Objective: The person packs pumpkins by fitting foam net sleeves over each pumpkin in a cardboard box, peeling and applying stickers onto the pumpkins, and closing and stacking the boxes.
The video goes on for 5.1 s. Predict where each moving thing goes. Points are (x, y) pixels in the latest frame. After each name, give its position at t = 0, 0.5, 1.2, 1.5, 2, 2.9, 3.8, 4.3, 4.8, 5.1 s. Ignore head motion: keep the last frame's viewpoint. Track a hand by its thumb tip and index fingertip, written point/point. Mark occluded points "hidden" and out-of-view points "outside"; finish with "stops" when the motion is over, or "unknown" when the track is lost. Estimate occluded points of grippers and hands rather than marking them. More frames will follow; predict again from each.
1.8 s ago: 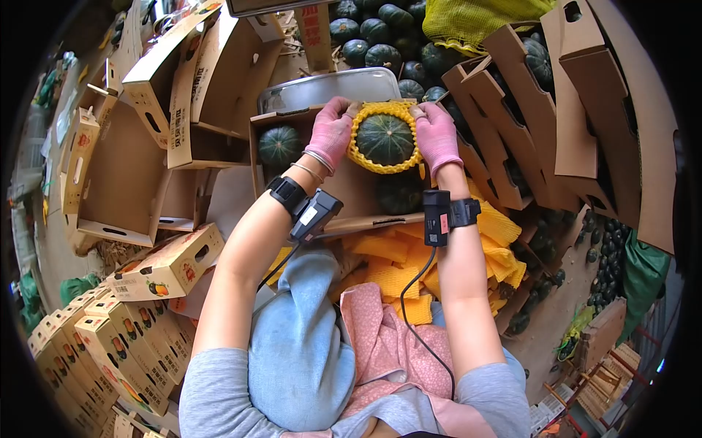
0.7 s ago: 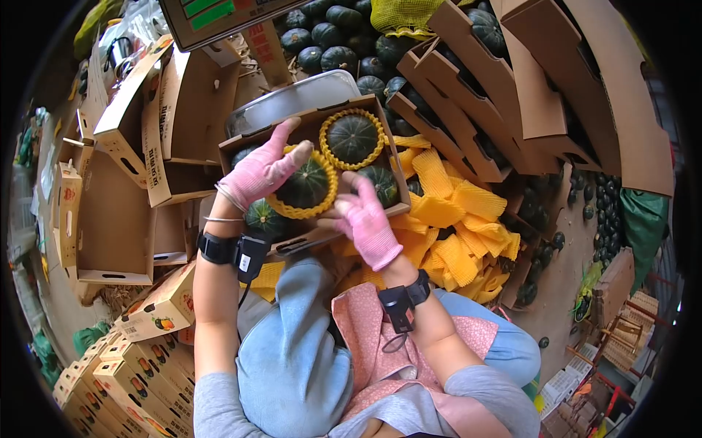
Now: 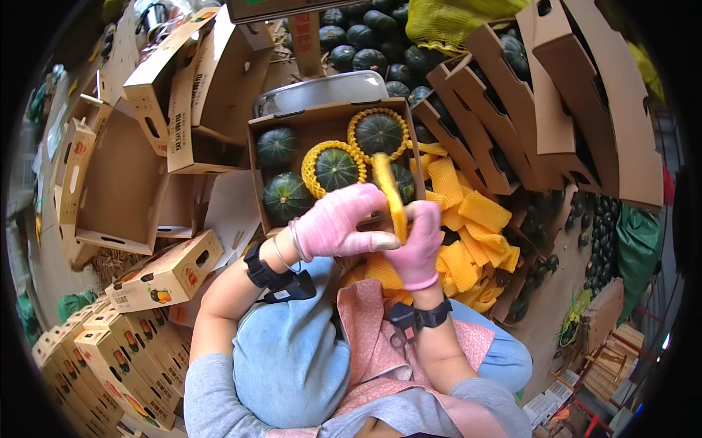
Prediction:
dark green pumpkin: (398, 184) (398, 184) (398, 184) (398, 184) (398, 184) (335, 174) (390, 187) stops
dark green pumpkin: (287, 196) (287, 196) (287, 196) (287, 196) (287, 196) (287, 196) (287, 196) (287, 196) (286, 196) (251, 183)
yellow foam net sleeve: (391, 197) (376, 180) (363, 218) (348, 260) (398, 197) (335, 173) (388, 188) (384, 184) (390, 184) (390, 184)
left hand: (387, 241)/(384, 213) (354, 201)/(350, 186) (344, 219)/(346, 203) (324, 255)/(332, 252) (396, 170)/(392, 161) (319, 141)/(315, 139) (340, 232)/(365, 215) (340, 229)/(348, 218) (301, 215)/(298, 167) (266, 202)/(254, 144)
right hand: (388, 220)/(408, 207) (368, 204)/(397, 191) (361, 209)/(359, 191) (375, 258)/(366, 239) (410, 189)/(413, 186) (369, 152)/(368, 152) (390, 215)/(382, 176) (363, 207)/(375, 160) (321, 182)/(311, 158) (316, 186)/(306, 166)

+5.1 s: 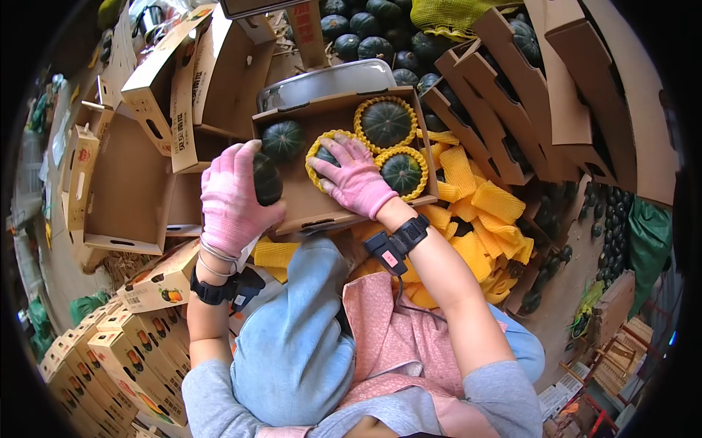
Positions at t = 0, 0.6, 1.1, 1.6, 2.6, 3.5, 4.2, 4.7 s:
dark green pumpkin: (257, 180) (296, 192) (327, 169) (378, 160) (378, 160) (378, 160) (378, 160) (333, 165)
yellow foam net sleeve: hidden hidden (449, 193) (425, 205) (404, 202) (392, 234) (377, 160) (332, 164)
left hand: (274, 198)/(258, 141) (311, 212)/(300, 167) (341, 192)/(343, 149) (426, 240)/(417, 202) (372, 194)/(375, 193) (376, 260)/(390, 241) (372, 139)/(368, 134) (303, 134)/(308, 137)
right hand: (325, 179)/(314, 158) (338, 179)/(317, 158) (449, 197)/(456, 185) (459, 234)/(430, 200) (426, 198)/(423, 169) (435, 198)/(420, 187) (410, 149)/(407, 144) (360, 132)/(357, 138)

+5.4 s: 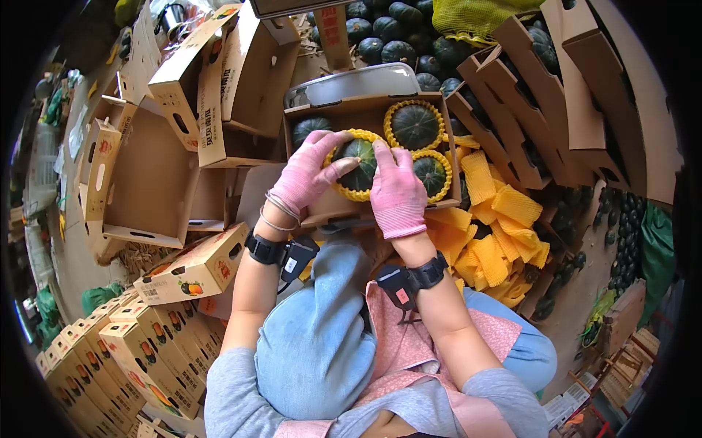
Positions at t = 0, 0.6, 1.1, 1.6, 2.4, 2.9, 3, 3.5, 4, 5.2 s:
dark green pumpkin: (358, 164) (358, 164) (323, 192) stops
dark green pumpkin: (310, 132) (310, 132) (310, 132) (310, 132) (317, 140) (334, 121) (388, 137) (416, 151) stops
yellow foam net sleeve: (358, 165) (358, 166) (320, 198) (327, 189) stops
yellow foam net sleeve: hidden hidden hidden hidden hidden (477, 223) (494, 211) (440, 182) (420, 179) (422, 245)
left hand: (351, 163)/(346, 135) (336, 161)/(344, 134) (315, 221)/(320, 137) (316, 212)/(330, 148) (325, 162)/(317, 123) (352, 150)/(333, 102) (390, 167)/(388, 115) (434, 192)/(432, 172) (403, 184)/(415, 182) (404, 225)/(403, 221)
right hand: (380, 169)/(378, 147) (389, 162)/(385, 140) (349, 222)/(355, 189) (350, 213)/(367, 184) (475, 218)/(471, 206) (489, 226)/(491, 226) (505, 223)/(510, 226) (450, 202)/(451, 198) (447, 197)/(445, 179) (444, 239)/(436, 231)

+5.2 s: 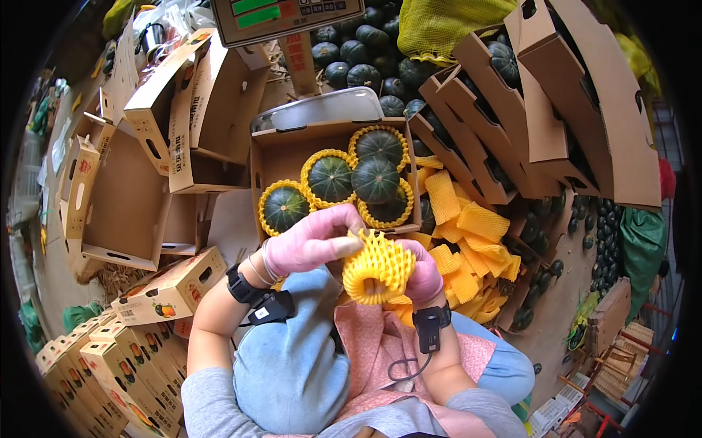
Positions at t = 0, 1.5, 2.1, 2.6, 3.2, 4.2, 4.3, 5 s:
dark green pumpkin: (375, 180) (331, 180) (333, 179) (319, 164) (274, 162) (287, 156) stops
yellow foam net sleeve: (377, 267) (332, 173) (333, 180) (314, 158) (273, 162) (287, 157) stops
yellow foam net sleeve: hidden hidden hidden hidden hidden (365, 264) (359, 266) (322, 218)
left hand: (357, 250)/(357, 245) (313, 154)/(316, 150) (312, 175)/(321, 153) (266, 175)/(283, 146) (255, 185)/(245, 162) (292, 201)/(265, 170) (309, 213)/(295, 191) (321, 247)/(309, 236)
right hand: (400, 260)/(392, 254) (356, 153)/(359, 154) (355, 180)/(351, 162) (298, 189)/(337, 128) (267, 183)/(272, 145) (375, 271)/(381, 260) (372, 272)/(377, 264) (334, 226)/(349, 212)

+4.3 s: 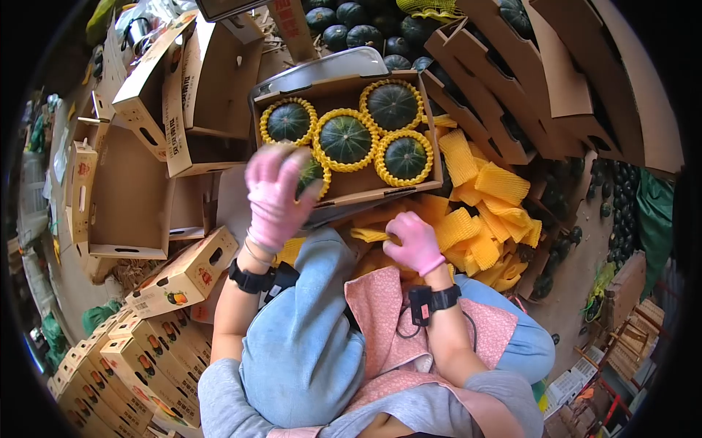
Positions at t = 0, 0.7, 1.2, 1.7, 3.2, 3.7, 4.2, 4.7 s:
yellow foam net sleeve: (374, 234) (332, 185) (339, 164) (348, 205) (363, 193) (359, 185) (362, 189) hidden
yellow foam net sleeve: (457, 157) (457, 157) (457, 157) (457, 157) (457, 157) (457, 157) (455, 164) (388, 184)
left hand: (315, 181)/(298, 158) (329, 217)/(315, 205) (318, 197)/(321, 172) (325, 196)/(348, 185) (347, 205)/(332, 194) (342, 194)/(339, 181) (360, 195)/(366, 189) (384, 195)/(380, 179)
right hand: (387, 240)/(392, 230) (342, 193)/(358, 176) (353, 196)/(358, 159) (362, 196)/(350, 169) (383, 195)/(374, 176) (371, 186)/(372, 172) (459, 166)/(470, 161) (408, 203)/(391, 174)

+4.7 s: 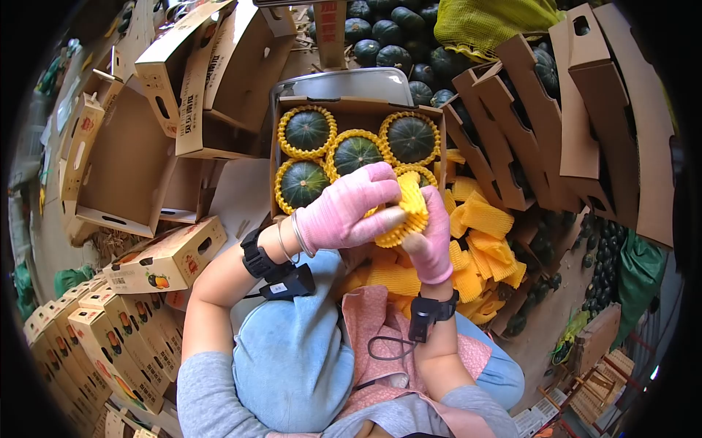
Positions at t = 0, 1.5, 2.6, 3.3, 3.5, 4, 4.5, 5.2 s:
yellow foam net sleeve: (404, 211) (351, 114) (354, 120) stops
white sticker backing sheet: hidden hidden (224, 297) (226, 259) (259, 236) (249, 197) (247, 212) (242, 218)
orange sticker: hidden hidden (233, 302) (288, 228) (310, 201) (368, 134) (364, 157) (355, 156)
left hand: (397, 220)/(395, 204) (122, 224)/(107, 199) (238, 311)/(235, 291) (222, 268)/(234, 266) (218, 248)/(231, 252) (204, 165)/(203, 153) (272, 213)/(264, 186) (204, 308)/(207, 314)
right hand: (424, 234)/(406, 201) (366, 119)/(351, 104) (272, 269)/(255, 262) (265, 278)/(248, 273) (270, 281)/(251, 280) (376, 137)/(376, 113) (374, 146)/(378, 129) (356, 167)/(362, 160)

